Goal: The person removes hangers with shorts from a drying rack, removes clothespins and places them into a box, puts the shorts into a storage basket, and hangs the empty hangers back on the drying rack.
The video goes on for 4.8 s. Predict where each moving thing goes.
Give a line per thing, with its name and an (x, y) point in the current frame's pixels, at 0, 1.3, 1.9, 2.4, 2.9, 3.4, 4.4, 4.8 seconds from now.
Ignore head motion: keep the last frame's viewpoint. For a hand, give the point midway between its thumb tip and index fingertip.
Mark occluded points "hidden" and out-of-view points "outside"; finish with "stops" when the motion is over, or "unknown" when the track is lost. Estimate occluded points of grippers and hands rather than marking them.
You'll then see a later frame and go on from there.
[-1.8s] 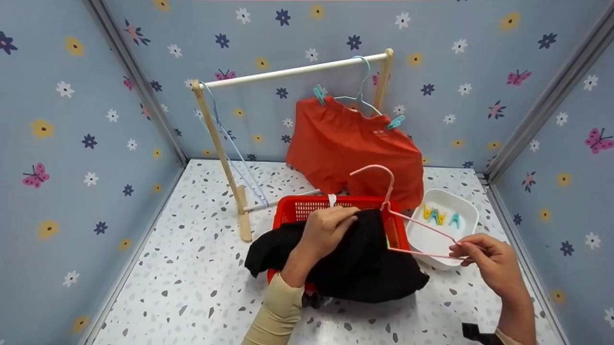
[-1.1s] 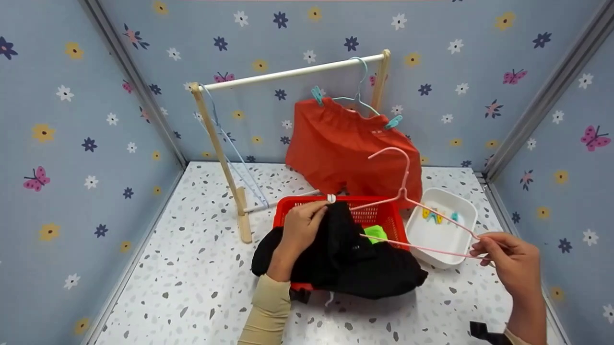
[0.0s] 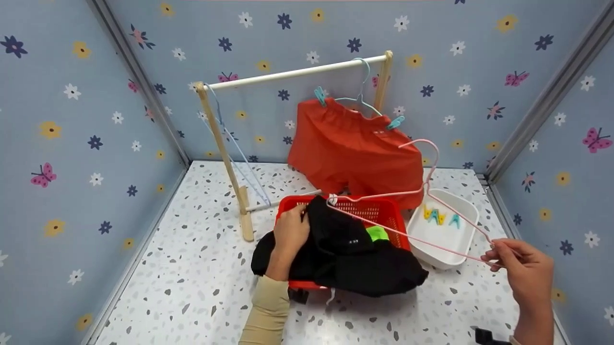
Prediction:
pink wire hanger: (414, 213) (401, 193) (387, 178) (362, 173) (332, 151) (288, 142) (256, 142) (249, 150)
left hand: (301, 205) (237, 206) (208, 153) (214, 140) stops
right hand: (487, 240) (472, 229) (444, 222) (418, 216) (378, 194) (328, 172) (287, 163) (278, 185)

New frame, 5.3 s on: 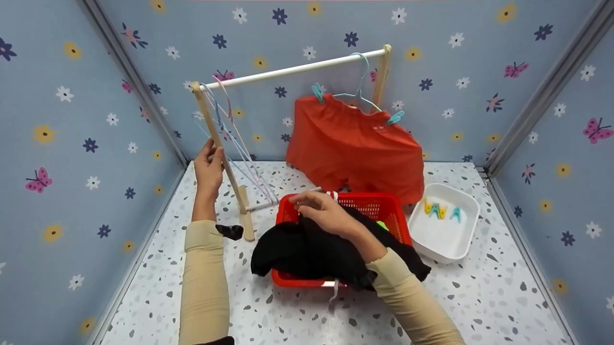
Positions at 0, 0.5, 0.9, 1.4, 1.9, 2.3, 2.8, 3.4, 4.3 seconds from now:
black shorts: (328, 251) (328, 251) (328, 251) (328, 251) (342, 245) stops
left hand: (210, 138) (211, 140) (212, 148) (227, 216) (263, 243) (265, 239) (284, 239) (293, 259) (278, 240)
right hand: (289, 200) (324, 213) (358, 222) (402, 241) (404, 258) (410, 224) (390, 223) (380, 233) (387, 244)

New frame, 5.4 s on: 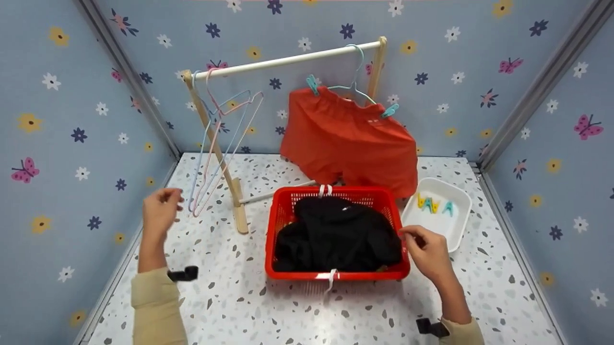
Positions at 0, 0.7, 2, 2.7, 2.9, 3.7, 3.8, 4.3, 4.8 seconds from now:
orange-red shorts: (349, 142) (349, 142) (349, 142) (353, 144) (352, 140) (353, 151) (353, 153) (346, 170) (340, 189)
teal wire hanger: (352, 88) (352, 88) (352, 88) (349, 89) (349, 83) (357, 88) (360, 86) (364, 98) (354, 132)
teal clothespin: (390, 111) (390, 111) (390, 111) (386, 109) (391, 105) (417, 110) (423, 109) (432, 122) (416, 149)
teal clothespin: (313, 85) (313, 85) (313, 85) (309, 87) (307, 82) (294, 91) (295, 88) (287, 104) (281, 139)
left hand: (175, 187) (173, 116) (203, 109) (202, 108) (202, 108) (194, 105) (189, 101) (237, 119) (252, 151)
right hand: (395, 228) (408, 184) (390, 119) (380, 116) (385, 113) (411, 117) (414, 118) (419, 131) (405, 156)

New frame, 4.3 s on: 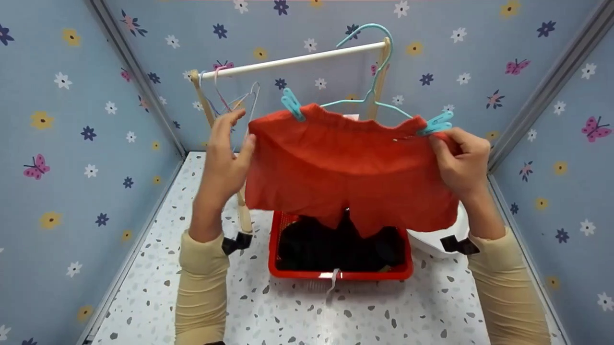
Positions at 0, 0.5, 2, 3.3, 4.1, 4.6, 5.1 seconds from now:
orange-red shorts: (350, 171) (344, 189) (345, 231) (346, 235) stops
teal wire hanger: (369, 100) (359, 133) (353, 191) (351, 198) stops
teal clothespin: (436, 124) (419, 150) (395, 205) (406, 204) (432, 193) (437, 195) (437, 202)
teal clothespin: (293, 104) (286, 139) (296, 194) (299, 200) stops
left hand: (244, 120) (258, 151) (269, 200) (271, 205) stops
right hand: (424, 133) (410, 157) (393, 196) (411, 195) (426, 186) (431, 187) (434, 194)

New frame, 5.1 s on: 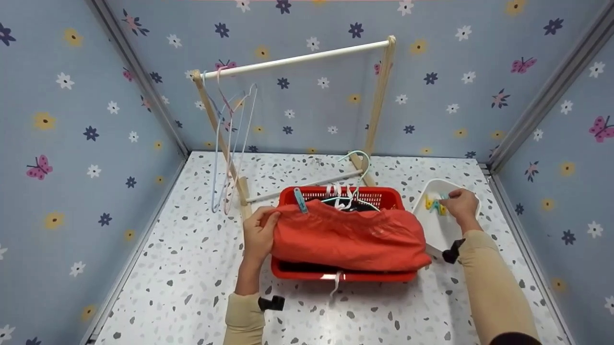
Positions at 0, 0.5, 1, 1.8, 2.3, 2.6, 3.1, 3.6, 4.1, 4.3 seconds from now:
orange-red shorts: (349, 238) (349, 239) (349, 238) (350, 237) (351, 241) (350, 243) (351, 248) stops
teal wire hanger: (352, 198) (351, 199) (351, 199) (363, 199) (377, 206) (384, 192) (399, 206) (399, 213) stops
teal clothespin: (300, 200) (300, 201) (300, 201) (308, 200) (319, 203) (322, 205) (332, 208) (338, 208) (340, 216) (341, 214)
left hand: (273, 207) (273, 208) (273, 207) (278, 205) (288, 209) (291, 210) (299, 213) (305, 215) stops
right hand: (438, 194) (440, 184) (437, 179) (420, 168) (385, 185) (360, 198) (327, 198) (325, 204) (331, 208) (338, 201)

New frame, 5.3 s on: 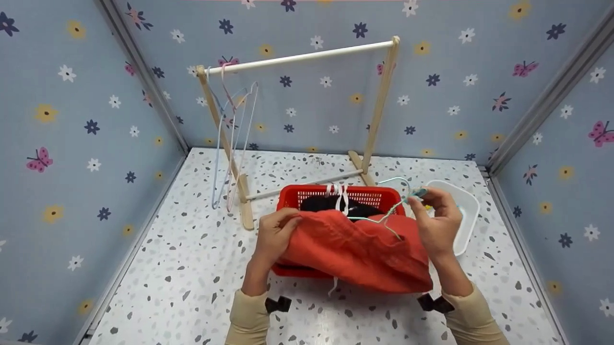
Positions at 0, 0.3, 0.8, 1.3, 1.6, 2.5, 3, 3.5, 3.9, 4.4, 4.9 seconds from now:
orange-red shorts: (355, 251) (355, 250) (356, 250) (357, 250) (356, 250) (355, 250) (355, 249) (353, 249) (350, 250) (347, 246) (341, 242)
teal wire hanger: (383, 219) (381, 220) (381, 220) (380, 219) (379, 219) (379, 219) (379, 219) (372, 217) (369, 218) (362, 209) (344, 208)
teal clothespin: (419, 195) (446, 197) (456, 195) (457, 199) (456, 201) (458, 212) stops
left hand: (297, 212) (296, 210) (294, 211) (294, 211) (294, 212) (294, 211) (292, 211) (286, 213) (282, 214) (281, 212) (292, 212)
right hand: (409, 190) (433, 191) (446, 188) (447, 186) (447, 185) (449, 178) (437, 176) (408, 223) (390, 243) (386, 230) (374, 219)

